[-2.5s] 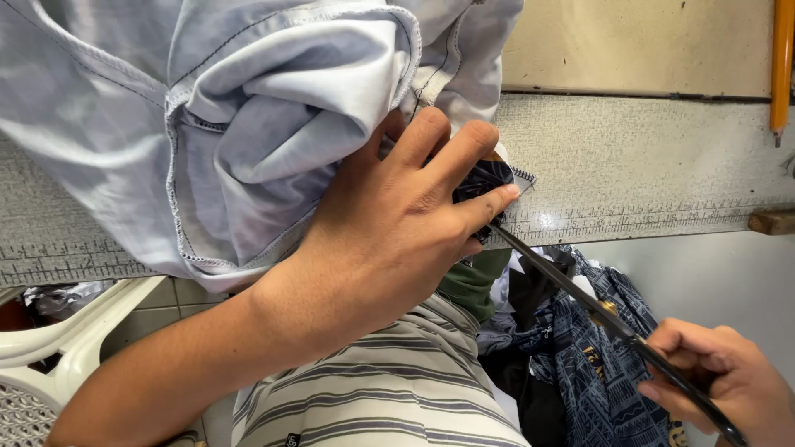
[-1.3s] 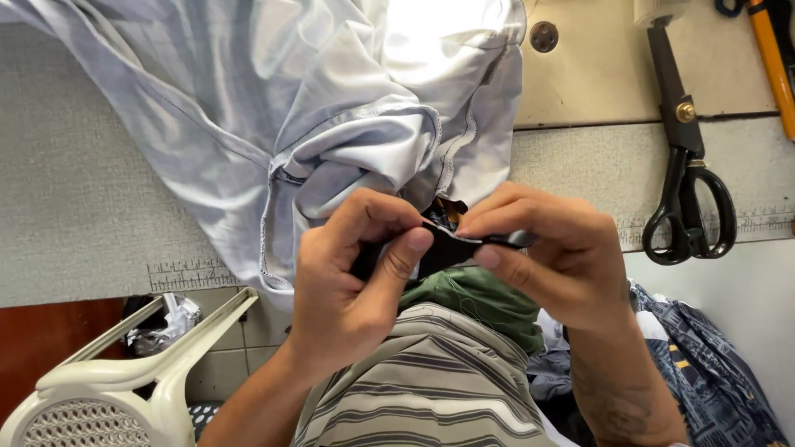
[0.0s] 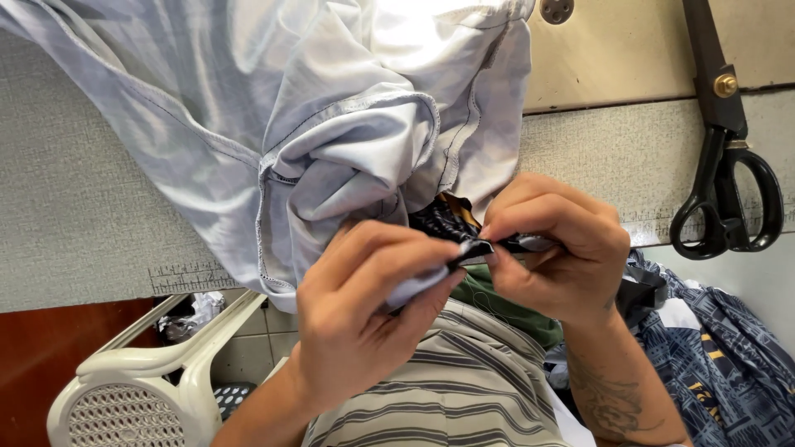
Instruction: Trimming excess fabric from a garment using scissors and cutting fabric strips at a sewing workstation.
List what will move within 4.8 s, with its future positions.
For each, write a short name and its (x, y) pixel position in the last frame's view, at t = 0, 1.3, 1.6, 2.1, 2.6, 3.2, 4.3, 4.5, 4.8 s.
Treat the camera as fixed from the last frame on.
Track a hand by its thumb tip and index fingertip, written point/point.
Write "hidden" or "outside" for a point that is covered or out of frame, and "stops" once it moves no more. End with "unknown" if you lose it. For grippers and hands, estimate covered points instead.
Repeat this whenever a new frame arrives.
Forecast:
inside-out pale blue garment with dark print: (335, 137) (326, 192) (320, 197) (320, 194) (320, 183) (309, 161) (358, 103) (359, 108) (363, 108)
left hand: (458, 267)/(449, 251) (409, 327)/(406, 350) (414, 318)/(401, 345) (413, 291)/(407, 280) (407, 248)/(395, 239) (385, 236)/(385, 218) (465, 222)/(452, 227) (494, 224)/(471, 230) (479, 213)/(469, 236)
right hand: (481, 244)/(487, 235) (463, 287)/(479, 297) (460, 284)/(472, 298) (454, 300)/(463, 291) (464, 259)/(473, 242) (491, 229)/(485, 228) (492, 213)/(486, 222) (493, 217)/(480, 228) (483, 229)/(481, 225)

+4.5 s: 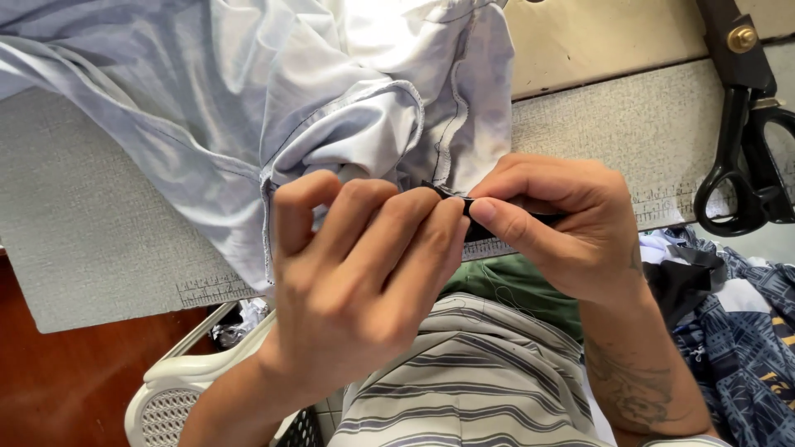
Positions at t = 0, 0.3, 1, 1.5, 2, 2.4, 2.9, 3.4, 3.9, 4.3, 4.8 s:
inside-out pale blue garment with dark print: (323, 112) (330, 111) (332, 97) (343, 163) (342, 189) (338, 192) (338, 195) (339, 198) stops
left hand: (459, 211)/(443, 220) (448, 202)/(447, 226) (412, 183)/(402, 204) (470, 315)/(480, 314) (463, 330)/(467, 330) (428, 306)/(446, 299) (439, 318)/(468, 310) (445, 322)/(454, 298) (454, 325)/(466, 325) (422, 343)/(449, 336) (431, 312)/(438, 323)
right hand: (478, 205)/(469, 217) (472, 217)/(471, 214) (481, 221)/(478, 215) (551, 308)/(523, 305) (536, 284)/(525, 273) (522, 307)/(523, 290) (510, 324)/(521, 303) (505, 312)/(519, 301) (516, 309)/(513, 304) (518, 306)/(530, 327) (508, 316)/(516, 333)

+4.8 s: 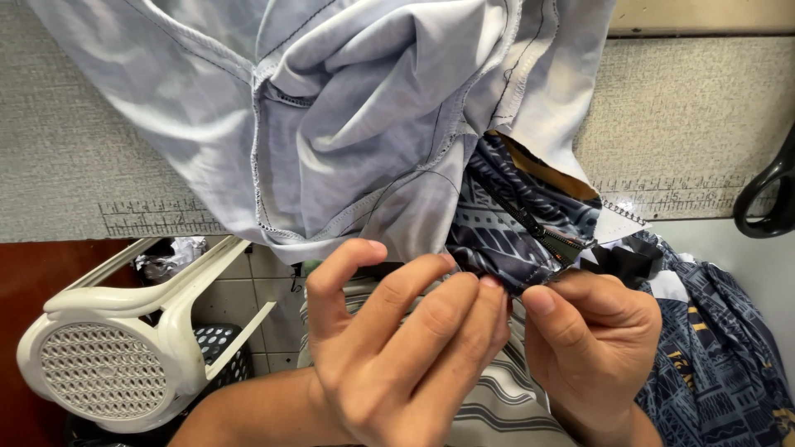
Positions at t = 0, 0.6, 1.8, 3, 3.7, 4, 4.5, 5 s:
inside-out pale blue garment with dark print: (360, 124) (359, 120) (387, 77) (391, 83) (379, 91) (375, 94) stops
left hand: (499, 290)/(491, 301) (498, 275)/(483, 290) (511, 283)/(528, 353) (561, 269)/(553, 262) (605, 306)/(599, 260) (595, 279)/(587, 264) (579, 271)/(606, 261) (614, 348)/(568, 263)
right hand: (531, 293)/(536, 312) (525, 289)/(539, 313) (555, 302)/(557, 317) (582, 286)/(575, 282) (581, 298)/(581, 294) (570, 292)/(577, 290) (573, 289)/(570, 280) (579, 284)/(582, 280)

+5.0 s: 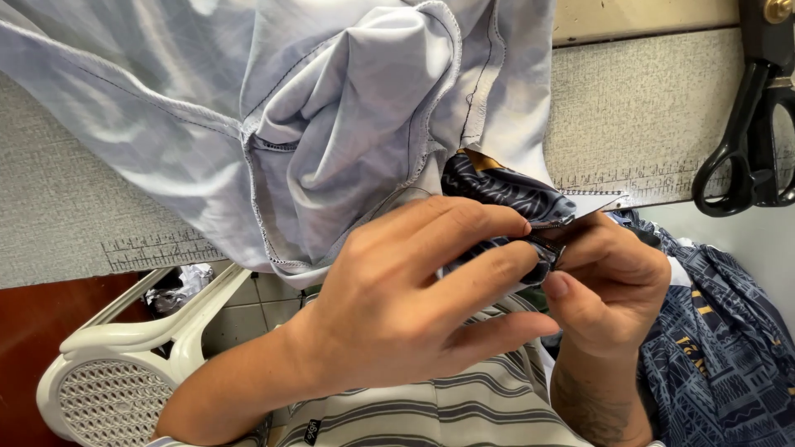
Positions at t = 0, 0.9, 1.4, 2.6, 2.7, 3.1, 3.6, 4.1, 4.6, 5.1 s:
inside-out pale blue garment with dark print: (335, 127) (337, 113) (337, 118) (323, 119) (322, 116) (317, 112) (310, 117) (304, 113) (297, 107) (316, 116)
left hand: (552, 330)/(518, 258) (453, 186)/(449, 147) (472, 201)/(474, 162) (463, 182)/(459, 151) (463, 182)/(460, 151) (460, 174)/(457, 142) (451, 173)/(453, 145) (455, 169)/(454, 150) (432, 132)/(410, 101) (467, 299)/(480, 290)
right hand: (550, 277)/(554, 273) (497, 190)/(515, 170) (501, 191)/(521, 200) (504, 219)/(517, 227) (500, 230)/(535, 228) (500, 203)/(510, 230) (489, 216)/(527, 185) (494, 204)/(503, 198) (483, 295)/(463, 275) (533, 269)/(513, 260)

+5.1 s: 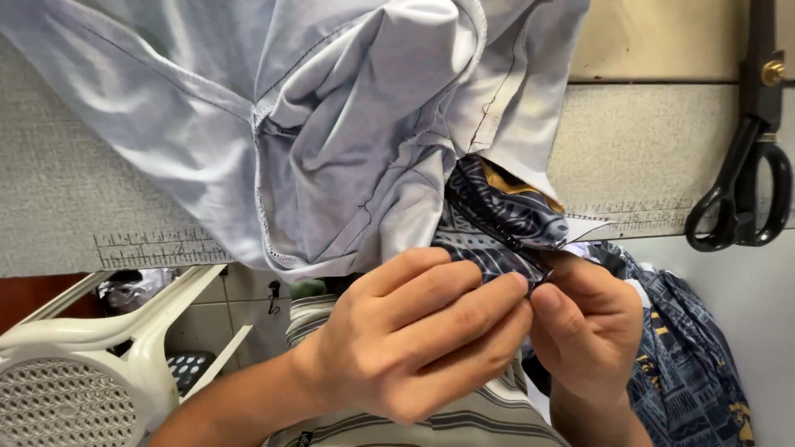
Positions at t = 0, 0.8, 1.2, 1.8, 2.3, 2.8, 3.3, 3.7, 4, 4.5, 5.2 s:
inside-out pale blue garment with dark print: (348, 124) (350, 140) (349, 135) (361, 119) (402, 105) (392, 98) (397, 98) (405, 97) (400, 99) (388, 107) (359, 139)
left hand: (511, 325)/(514, 314) (521, 281)/(524, 263) (532, 251)/(517, 249) (562, 373)/(533, 270) (523, 278)/(512, 243) (510, 195)/(513, 193) (517, 217)/(522, 193) (516, 231)/(521, 198) (539, 242)/(530, 234) (544, 301)/(537, 310) (506, 269)/(520, 261)
right hand: (545, 291)/(523, 281) (524, 282)/(533, 273) (524, 283)/(533, 283) (510, 311)/(527, 304) (567, 301)/(594, 284) (535, 224)/(535, 212) (532, 228)/(530, 221) (541, 226)/(544, 226) (541, 236)/(546, 230) (569, 286)/(545, 280) (556, 283)/(553, 292)

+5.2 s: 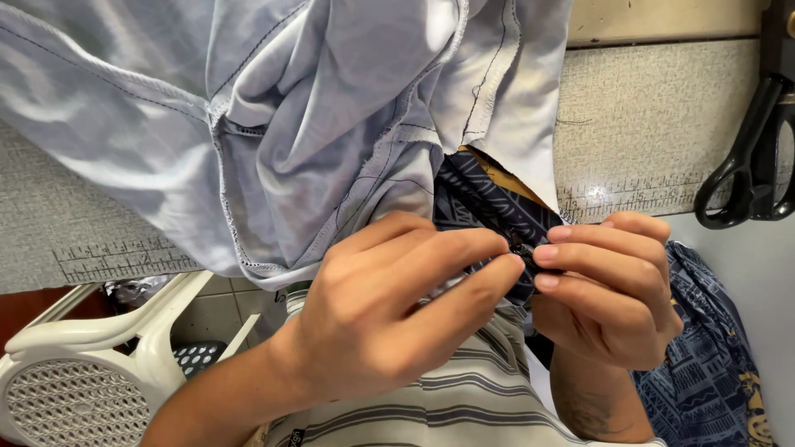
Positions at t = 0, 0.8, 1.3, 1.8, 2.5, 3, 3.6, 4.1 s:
inside-out pale blue garment with dark print: (323, 130) (318, 131) (320, 131) (327, 133) (280, 75) (319, 110) (321, 115) (314, 134)
left hand: (488, 275)/(507, 261) (529, 290)/(521, 261) (501, 226)/(476, 255) (468, 257)/(516, 332) (472, 185)/(495, 141) (531, 252)/(517, 246) (510, 262)/(533, 265) (476, 318)/(464, 330)
right hand: (551, 278)/(549, 286) (558, 284)/(549, 293) (563, 284)/(537, 300) (575, 299)/(567, 315) (561, 255)/(560, 240) (560, 239)/(553, 214) (526, 264)/(541, 246) (543, 283)/(540, 293)

